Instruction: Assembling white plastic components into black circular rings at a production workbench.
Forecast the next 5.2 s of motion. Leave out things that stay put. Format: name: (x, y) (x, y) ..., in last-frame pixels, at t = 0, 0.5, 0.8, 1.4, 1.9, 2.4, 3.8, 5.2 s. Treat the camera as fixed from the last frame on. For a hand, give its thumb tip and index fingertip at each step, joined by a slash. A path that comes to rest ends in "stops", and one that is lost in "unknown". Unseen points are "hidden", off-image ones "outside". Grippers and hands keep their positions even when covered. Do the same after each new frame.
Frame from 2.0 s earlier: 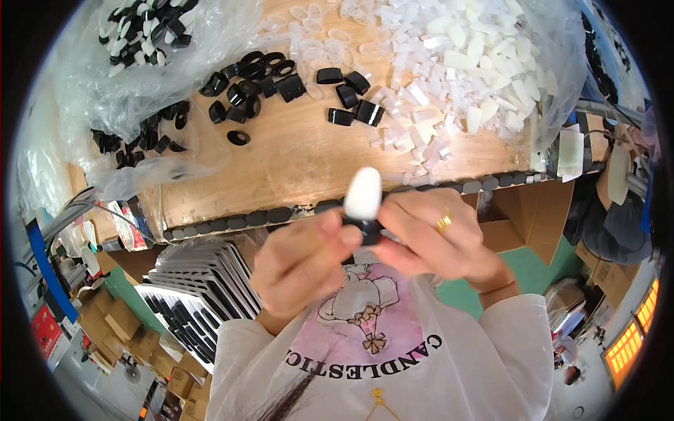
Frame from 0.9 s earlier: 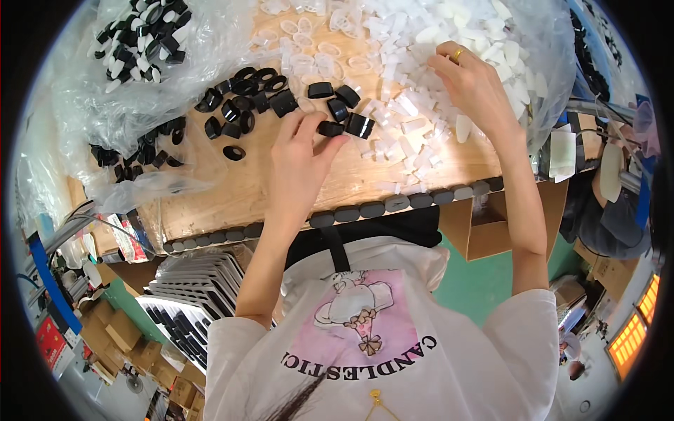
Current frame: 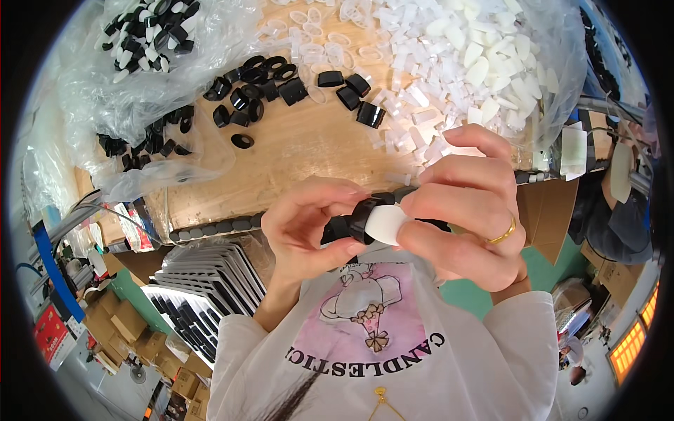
black oval ring: (364, 220) (360, 217) (362, 206) (389, 212) (370, 217) (376, 228) (369, 223) (392, 257)
white tapered tip: (388, 224) (379, 222) (373, 202) (392, 212) (358, 214) (374, 227) (362, 222) (392, 257)
left hand: (362, 251)/(347, 192) (353, 248)/(336, 200) (356, 222)/(342, 201) (356, 213)/(344, 200) (343, 213)/(333, 207) (358, 218)/(353, 207) (352, 235)/(352, 204) (383, 289)/(377, 247)
right hand: (399, 224)/(412, 235) (391, 223)/(407, 225) (378, 218)/(394, 209) (382, 226)/(435, 183) (371, 223)/(376, 204) (384, 232)/(382, 214) (411, 199)/(406, 181) (436, 265)/(439, 282)

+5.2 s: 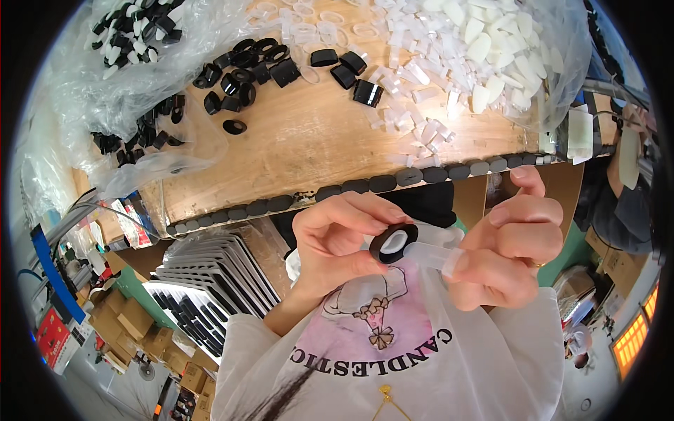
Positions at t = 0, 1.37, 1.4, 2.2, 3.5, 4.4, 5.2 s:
black oval ring: (393, 243) (395, 244) (395, 244) (371, 198) (368, 223) hidden hidden
white tapered tip: (393, 243) hidden hidden (374, 198) (362, 187) hidden hidden
black oval ring: (342, 76) (342, 76) (342, 76) (342, 76) (342, 76) (342, 76) (325, 101)
left hand: (384, 278)/(377, 232) (390, 279)/(382, 231) (389, 279)/(381, 232) (369, 217)/(364, 176) (358, 232)/(355, 211) (136, 61)/(111, 45) (325, 112)/(326, 88)
right hand: (441, 251)/(446, 271) (424, 238)/(413, 236) (424, 238)/(411, 236) (424, 183)/(415, 166) (380, 239)/(396, 191) (475, 109)/(482, 90) (487, 112)/(488, 107)

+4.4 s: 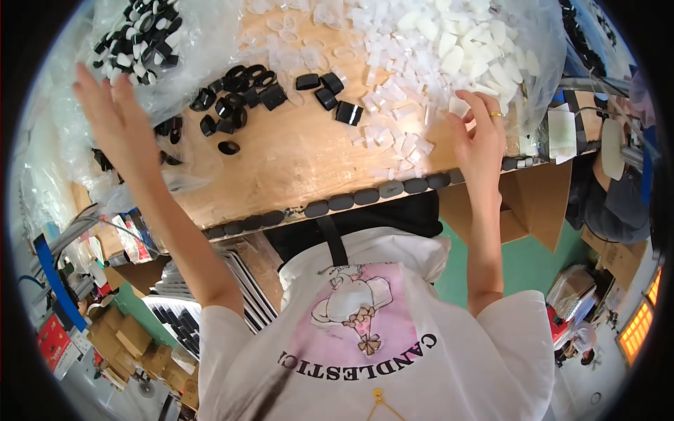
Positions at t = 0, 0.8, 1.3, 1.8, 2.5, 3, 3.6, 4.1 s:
black oval ring: (324, 98) (308, 123) (326, 177) (335, 186) (337, 216) (345, 224) (352, 239) (359, 240)
white tapered tip: (459, 107) (456, 119) (357, 178) (359, 185) (344, 216) (346, 222) (352, 233) (357, 233)
left hand: (137, 86)/(113, 69) (308, 133)/(309, 111) (332, 198)/(317, 157) (339, 206)/(324, 178) (335, 219)/(326, 207) (346, 232)/(341, 202) (343, 225)/(357, 212) (349, 228)/(365, 215)
right hand: (451, 120)/(457, 101) (460, 122)/(462, 117) (366, 198)/(381, 192) (354, 203)/(366, 186) (347, 236)/(362, 196) (351, 244)/(343, 201) (367, 257)/(353, 223) (369, 261)/(391, 209)

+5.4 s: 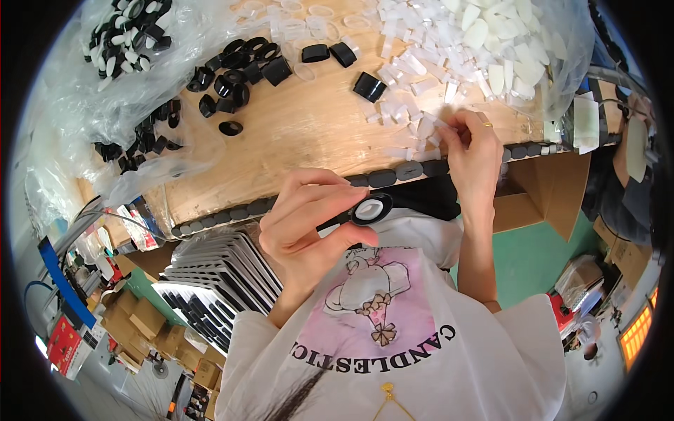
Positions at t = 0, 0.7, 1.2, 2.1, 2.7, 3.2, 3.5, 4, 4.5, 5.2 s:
black oval ring: (371, 208) (377, 218) (373, 224) (374, 228) (380, 235) (376, 236) (383, 241) (381, 244) (360, 221) (331, 160)
white tapered tip: (369, 209) hidden hidden hidden (357, 207) (350, 209) (357, 213) (359, 213) (346, 188) (331, 160)
translucent plastic insert: hidden (389, 219) (378, 224) (380, 230) (381, 234) (378, 235) (383, 243) (382, 245) (361, 221) (331, 160)
left hand: (377, 237)/(360, 190) (388, 239)/(372, 201) (384, 246)/(364, 203) (390, 250)/(368, 207) (377, 259)/(361, 221) (377, 260)/(361, 219) (379, 264)/(367, 226) (381, 267)/(370, 232) (365, 237)/(344, 201) (332, 173)/(319, 145)
right hand: (446, 129)/(455, 125) (415, 217)/(401, 215) (404, 233)/(396, 226) (400, 222)/(399, 224) (408, 245)/(386, 243) (401, 237)/(385, 240) (400, 249)/(386, 255) (405, 253)/(389, 245) (408, 215)/(383, 212) (376, 67)/(364, 46)

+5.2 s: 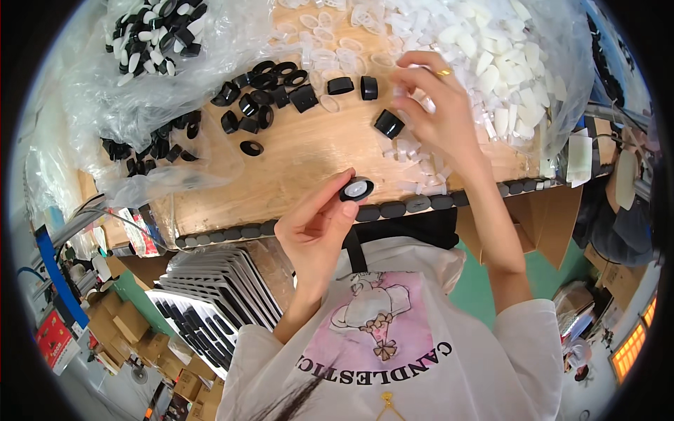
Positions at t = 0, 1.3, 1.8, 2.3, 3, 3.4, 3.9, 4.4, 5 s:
black oval ring: (356, 189) (392, 210) (392, 274) (386, 288) (374, 223) hidden hidden hidden hidden
white tapered tip: (356, 189) (390, 188) (396, 247) (394, 264) (378, 195) hidden hidden hidden hidden
black oval ring: (339, 85) (339, 85) (339, 85) (339, 85) (339, 85) (339, 85) (333, 96) (388, 187) (376, 211)
white tapered tip: hidden hidden hidden hidden hidden hidden (504, 121) (435, 196) (420, 223)
left hand: (356, 201)/(346, 174) (386, 224)/(389, 195) (387, 275)/(396, 272) (382, 285)/(392, 291) (326, 221)/(335, 210) (229, 59)/(228, 27) (333, 103)/(335, 84) (409, 206)/(425, 174) (400, 217)/(411, 196)
right hand: (401, 106)/(394, 86) (399, 232)/(405, 228) (400, 289)/(421, 247) (401, 295)/(415, 260) (394, 232)/(407, 208) (504, 124)/(507, 111) (509, 115)/(511, 110) (445, 198)/(456, 192) (421, 236)/(434, 217)

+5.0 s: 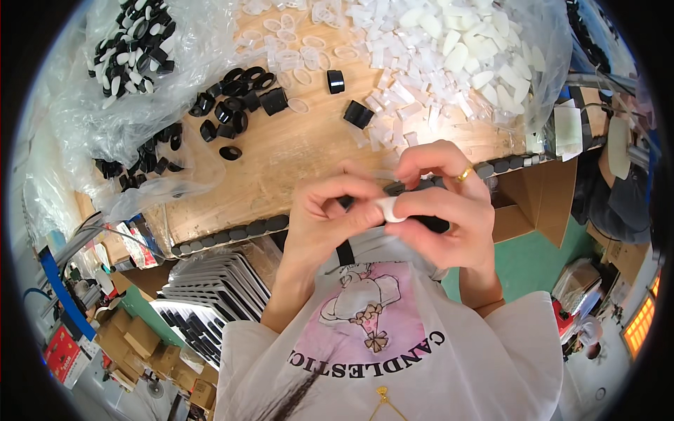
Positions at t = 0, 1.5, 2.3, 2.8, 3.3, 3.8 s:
black oval ring: (345, 201) (359, 196) (375, 189) (376, 209) (378, 216) (352, 199)
white tapered tip: (390, 208) (381, 180) (391, 184) (378, 208) (378, 215) (352, 198)
left hand: (368, 205)/(379, 183) (353, 201)/(330, 155) (360, 204)/(347, 197) (364, 215)/(359, 190) (358, 214)/(359, 197) (361, 221)/(346, 182)
right hand: (393, 221)/(401, 201) (370, 211)/(387, 175) (384, 207)/(432, 144) (382, 227)/(440, 177) (384, 241)/(446, 204) (441, 131)/(450, 120)

